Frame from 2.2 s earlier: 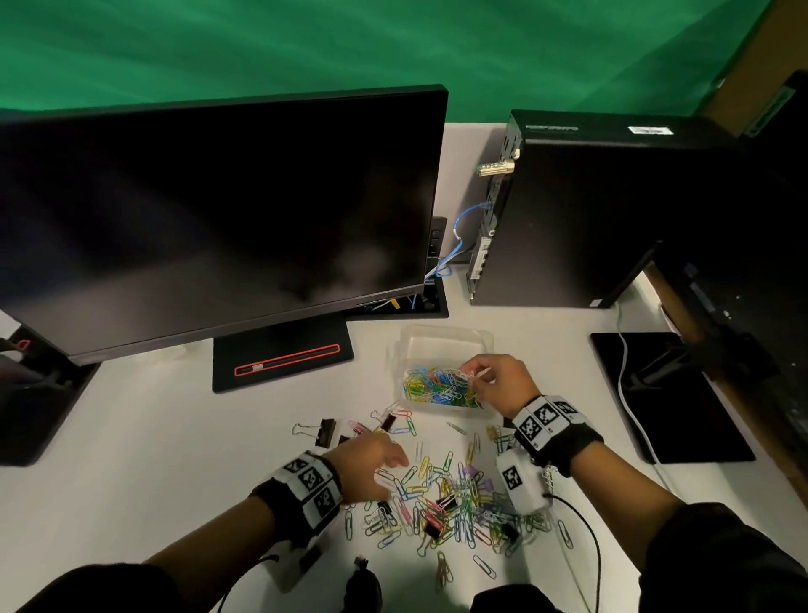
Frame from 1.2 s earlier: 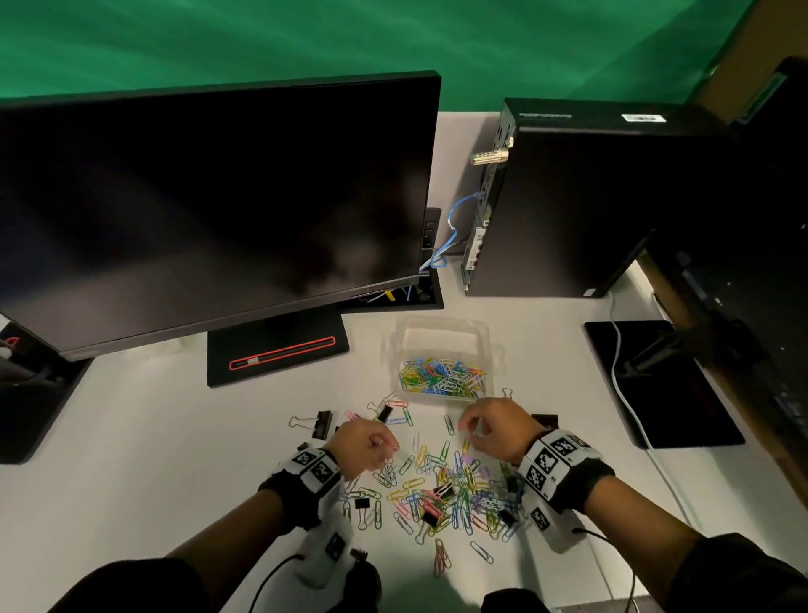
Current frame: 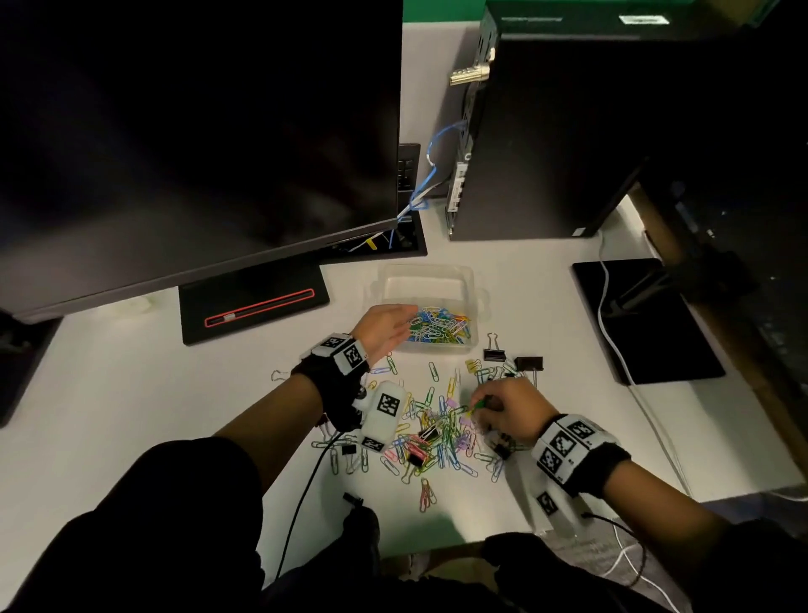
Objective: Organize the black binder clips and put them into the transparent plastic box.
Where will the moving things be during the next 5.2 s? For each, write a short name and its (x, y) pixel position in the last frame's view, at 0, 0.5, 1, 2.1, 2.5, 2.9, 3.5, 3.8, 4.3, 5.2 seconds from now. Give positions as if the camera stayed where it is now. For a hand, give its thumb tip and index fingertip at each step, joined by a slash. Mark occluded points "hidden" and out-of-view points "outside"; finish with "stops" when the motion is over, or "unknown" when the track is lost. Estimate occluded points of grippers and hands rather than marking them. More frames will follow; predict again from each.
left hand: (412, 313)/(418, 309) (394, 359)/(409, 353) (361, 464)/(374, 404) (312, 416)/(313, 400) (351, 461)/(351, 407) (359, 430)/(368, 410) (362, 422)/(370, 418) (364, 416)/(368, 415) (390, 343)/(403, 334) (378, 460)/(395, 393)
right hand: (477, 415)/(468, 409) (454, 319)/(443, 318) (453, 338)/(437, 333) (381, 441)/(373, 418) (417, 376)/(405, 376) (449, 314)/(441, 303) (403, 461)/(377, 399) (410, 422)/(399, 418) (441, 344)/(431, 340) (438, 366)/(425, 360)

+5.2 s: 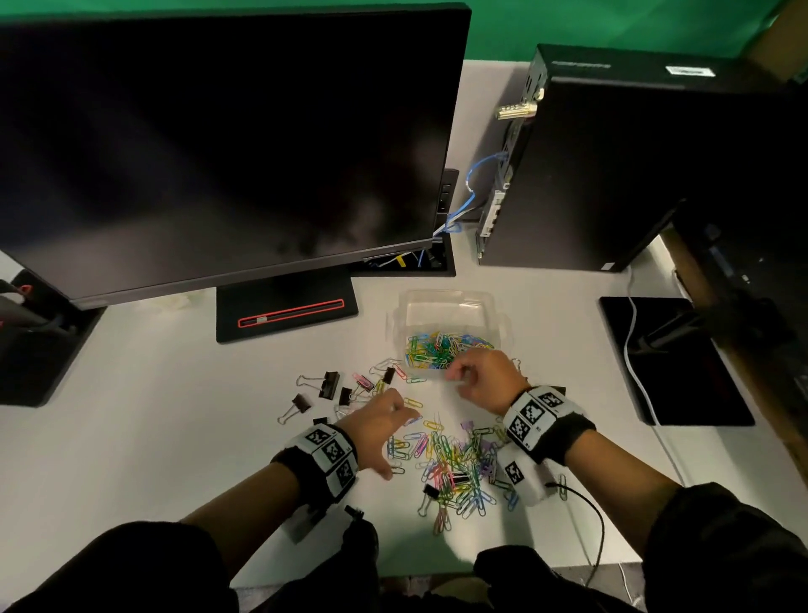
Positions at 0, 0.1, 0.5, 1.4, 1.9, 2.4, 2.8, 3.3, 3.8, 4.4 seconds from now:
left hand: (395, 475)/(416, 410) (402, 470)/(420, 410) (421, 442)/(422, 423) (424, 378)/(423, 376) (437, 332)/(439, 329) (438, 320)/(439, 328) (442, 328)/(437, 323) (431, 336)/(441, 333) (423, 429)/(432, 405) (430, 448)/(432, 428)
right hand: (461, 386)/(449, 379) (450, 427)/(443, 404) (434, 460)/(435, 433) (477, 346)/(467, 338) (448, 430)/(440, 400) (436, 467)/(427, 405) (444, 437)/(439, 427) (460, 406)/(451, 402) (490, 339)/(484, 335) (475, 428)/(469, 405)

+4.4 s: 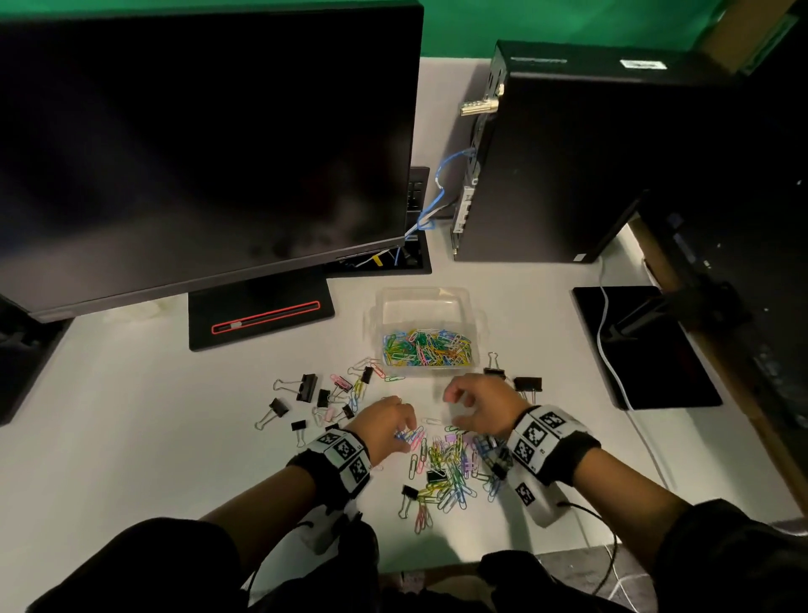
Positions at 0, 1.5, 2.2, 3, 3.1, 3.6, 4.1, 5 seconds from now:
left hand: (410, 445)/(411, 425) (407, 380)/(414, 377) (404, 438)/(399, 430) (395, 428)/(400, 424) (391, 421)/(400, 419) (382, 421)/(395, 414) (404, 360)/(420, 353) (381, 482)/(394, 410)
right hand: (454, 422)/(447, 400) (432, 426)/(422, 425) (456, 336)/(443, 332) (439, 430)/(425, 431) (442, 416)/(430, 420) (456, 334)/(443, 333) (446, 444)/(442, 408) (446, 381)/(437, 378)

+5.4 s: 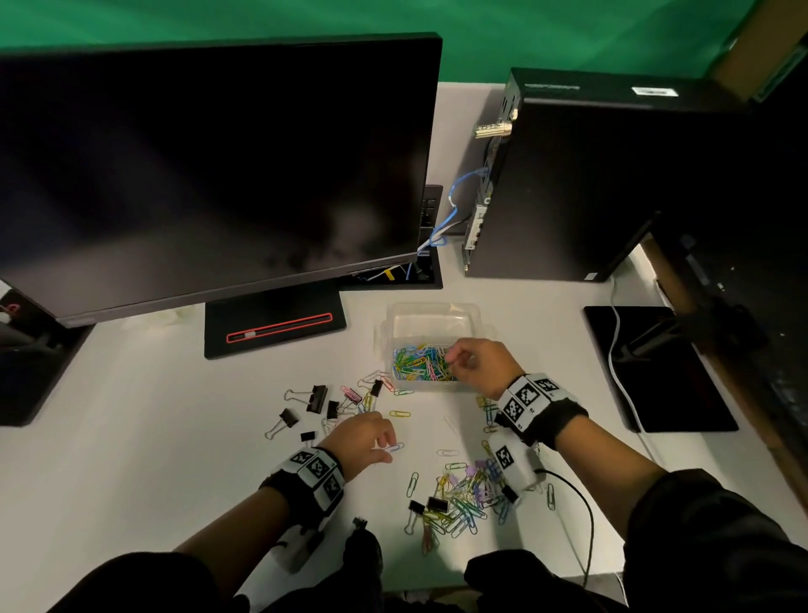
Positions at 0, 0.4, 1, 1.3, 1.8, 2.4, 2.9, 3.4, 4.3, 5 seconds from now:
black binder clip with folded handles: (437, 504) (437, 504) (436, 473) (424, 423) (424, 423) (424, 423) (424, 423) (424, 426) hidden hidden
bunch of colored paper clips: hidden (457, 489) (453, 460) (462, 404) (461, 350) hidden hidden hidden hidden hidden
left hand: (394, 456)/(393, 441) (393, 448)/(389, 447) (375, 440)/(374, 446) (385, 472)/(385, 431) (361, 438)/(373, 438) (369, 443)/(382, 442) (422, 359)/(436, 364) (420, 433)/(432, 421) (446, 455)/(448, 433) (414, 441)/(433, 426)
right hand: (455, 369)/(446, 365) (465, 481)/(442, 423) (452, 480)/(442, 460) (458, 414)/(451, 404) (457, 357)/(454, 349) (468, 414)/(457, 407) (473, 486)/(467, 466) (481, 395)/(469, 391) (488, 448)/(475, 427) (490, 439)/(484, 438)

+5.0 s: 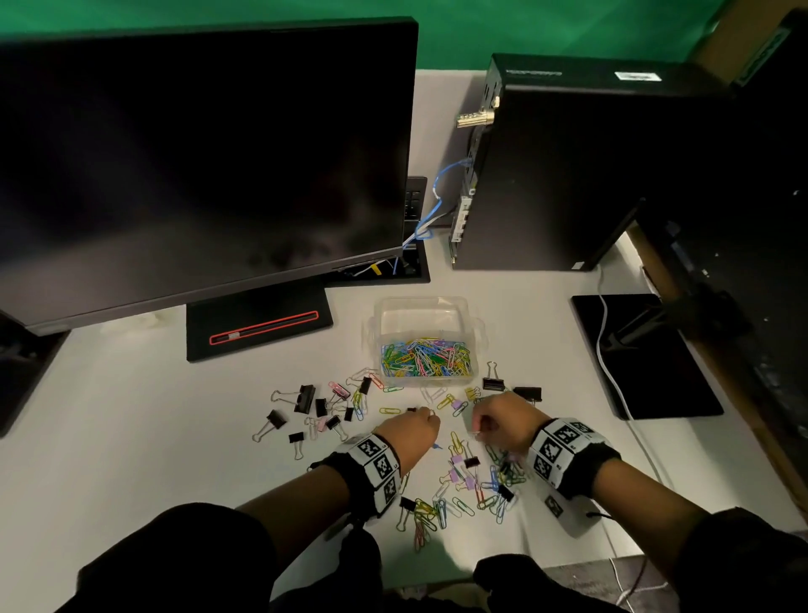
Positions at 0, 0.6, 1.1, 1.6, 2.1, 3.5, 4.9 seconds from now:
tiny black binder clip: (472, 461) (472, 461) (472, 461) (472, 461) (469, 443) (442, 419) hidden
left hand: (405, 438)/(424, 421) (397, 348)/(409, 350) (445, 413)/(458, 403) (458, 444)/(471, 440) (460, 444)/(473, 412) (438, 418)/(437, 405) (469, 441)/(475, 418)
right hand: (480, 433)/(474, 432) (460, 356)/(440, 347) (513, 426)/(498, 420) (512, 467)/(507, 425) (516, 477)/(516, 414) (488, 370)/(472, 356) (507, 470)/(503, 423)

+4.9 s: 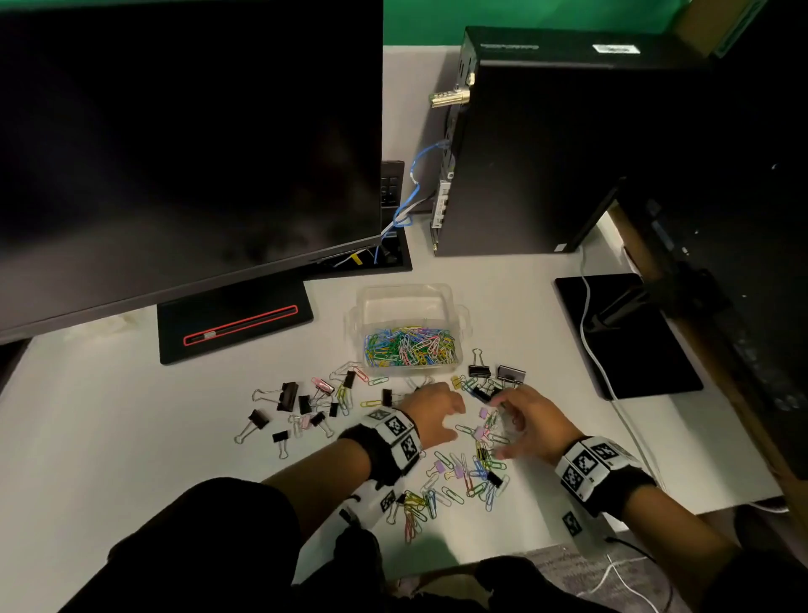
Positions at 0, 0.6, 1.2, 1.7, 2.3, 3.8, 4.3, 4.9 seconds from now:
left hand: (456, 430)/(462, 406) (449, 406)/(447, 393) (456, 429)/(456, 420) (432, 377)/(436, 371) (454, 451)/(452, 419) (416, 378)/(417, 385) (394, 347)/(408, 349) (436, 477)/(455, 460)
right hand: (495, 457)/(489, 409) (506, 422)/(497, 420) (455, 349)/(442, 344) (508, 432)/(506, 410) (490, 468)/(486, 424) (479, 392)/(466, 385) (442, 370)/(428, 355) (485, 492)/(469, 465)

